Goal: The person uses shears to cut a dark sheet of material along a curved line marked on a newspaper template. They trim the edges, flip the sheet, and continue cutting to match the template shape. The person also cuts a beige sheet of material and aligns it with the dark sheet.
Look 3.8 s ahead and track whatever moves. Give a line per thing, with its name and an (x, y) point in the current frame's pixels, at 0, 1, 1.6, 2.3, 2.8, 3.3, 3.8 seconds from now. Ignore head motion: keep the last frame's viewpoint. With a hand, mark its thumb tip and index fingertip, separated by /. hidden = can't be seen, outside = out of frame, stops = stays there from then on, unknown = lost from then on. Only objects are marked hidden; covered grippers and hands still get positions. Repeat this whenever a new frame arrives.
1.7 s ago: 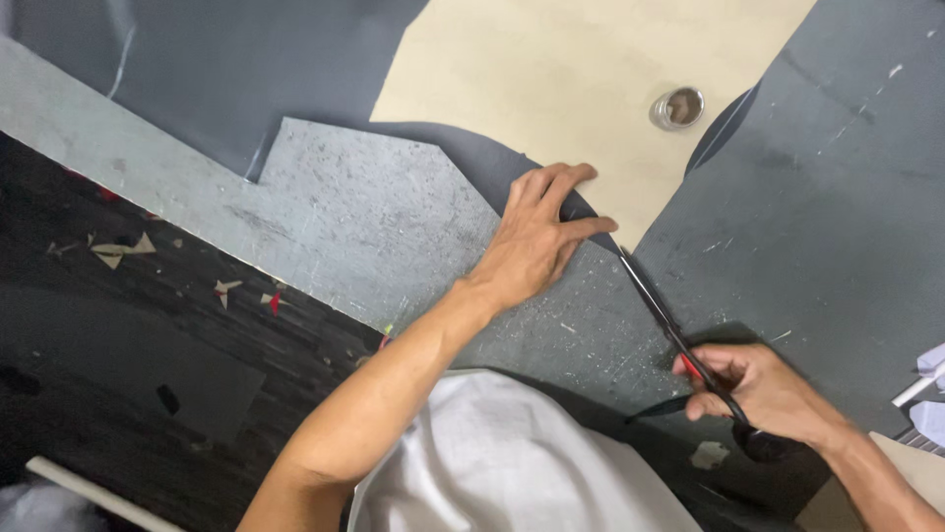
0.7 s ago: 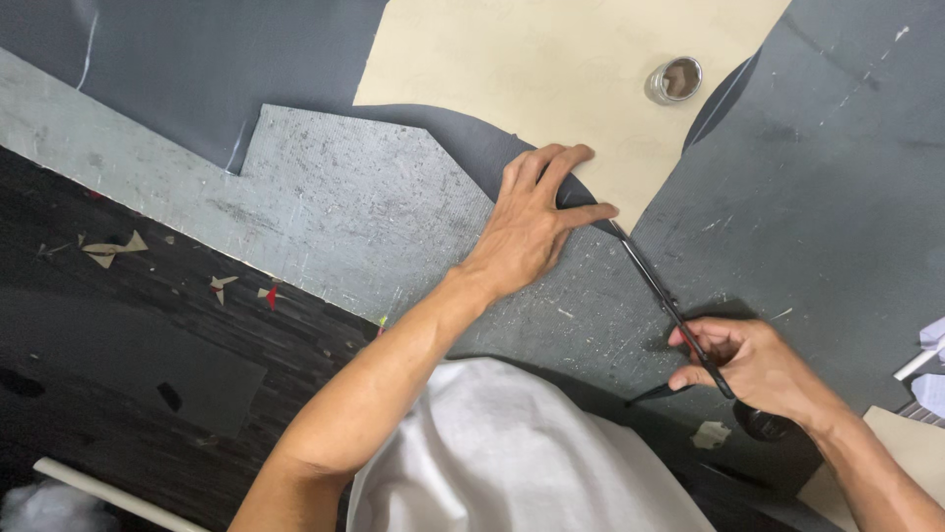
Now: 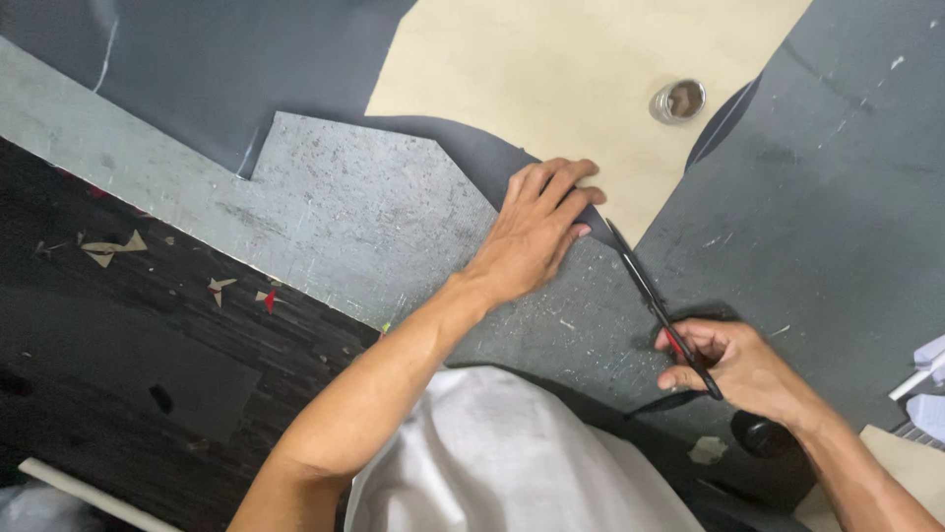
black shears with red handle grip: (660, 315) (664, 290) (668, 268) (668, 240) (674, 236) stops
left hand: (585, 227)/(601, 198) (557, 220)/(555, 159) (573, 236)/(548, 147) stops
right hand: (661, 381)/(660, 352) (668, 359)/(665, 331) (674, 338)/(676, 314) (683, 312)/(685, 284) (691, 308)/(689, 274) stops

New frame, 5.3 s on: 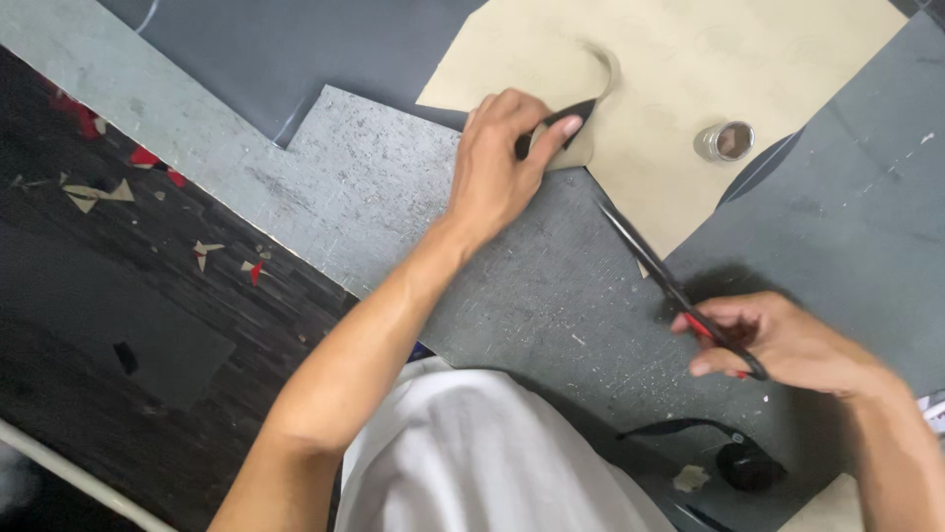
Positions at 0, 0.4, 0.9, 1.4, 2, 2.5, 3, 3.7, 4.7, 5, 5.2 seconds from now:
black shears with red handle grip: (676, 293) (647, 284) (663, 262) (678, 251) (674, 251) (654, 273) (631, 286) (695, 223) (684, 228) (663, 233) (664, 231)
left hand: (573, 130)/(553, 135) (595, 109)/(571, 122) (577, 222)/(576, 161) (582, 234)/(576, 156) (582, 236)/(574, 157) (583, 237)/(569, 156) (581, 236)/(567, 156) (584, 229)/(572, 144) (585, 234)/(554, 135) (586, 235)/(550, 139) (588, 237)/(546, 137)
right hand: (684, 367)/(681, 332) (645, 348)/(643, 326) (665, 329)/(662, 302) (682, 317)/(687, 282) (676, 316)/(686, 292) (649, 332)/(654, 311) (621, 338)/(620, 322) (738, 286)/(722, 252) (704, 294)/(705, 265) (676, 296)/(671, 276) (686, 297)/(685, 270)

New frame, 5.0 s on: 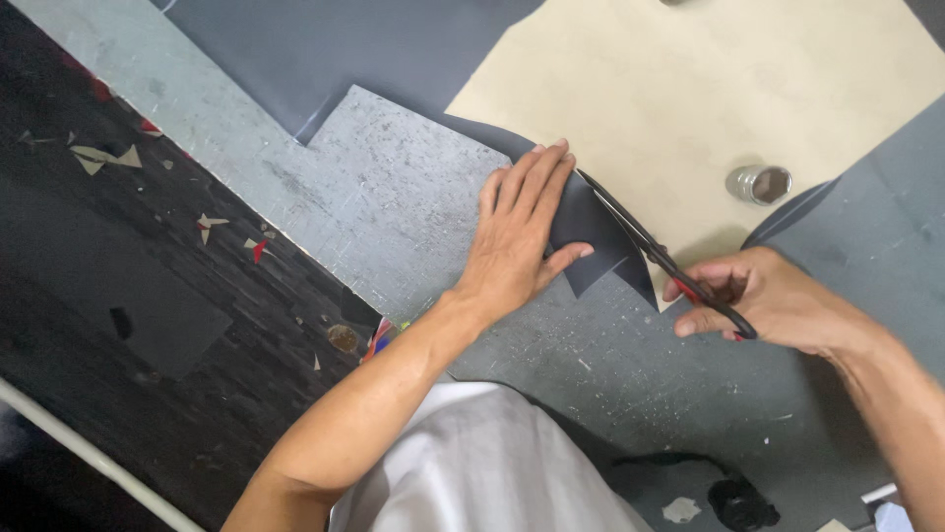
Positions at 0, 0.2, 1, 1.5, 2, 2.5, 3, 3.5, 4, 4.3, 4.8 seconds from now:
black shears with red handle grip: (667, 262) (669, 259) (667, 207) (658, 176) (640, 156) (610, 141) (595, 132) (652, 176) (445, 337) (409, 310) (396, 292)
left hand: (590, 257)/(566, 157) (592, 258)/(562, 154) (612, 252)/(526, 128) (613, 246)/(571, 152) (612, 242)/(579, 165) (607, 244)/(577, 171) (604, 242)/(575, 169) (578, 248)/(562, 185) (447, 210)/(506, 204) (456, 234)/(501, 226) (432, 228)/(488, 212)
right hand: (673, 327)/(670, 304) (682, 328)/(684, 300) (677, 273)/(687, 250) (676, 241)/(684, 221) (667, 225)/(669, 196) (648, 207)/(640, 177) (624, 194)/(620, 171) (663, 250)/(668, 218) (409, 390)/(417, 361) (351, 336)/(375, 316) (333, 306)/(359, 292)

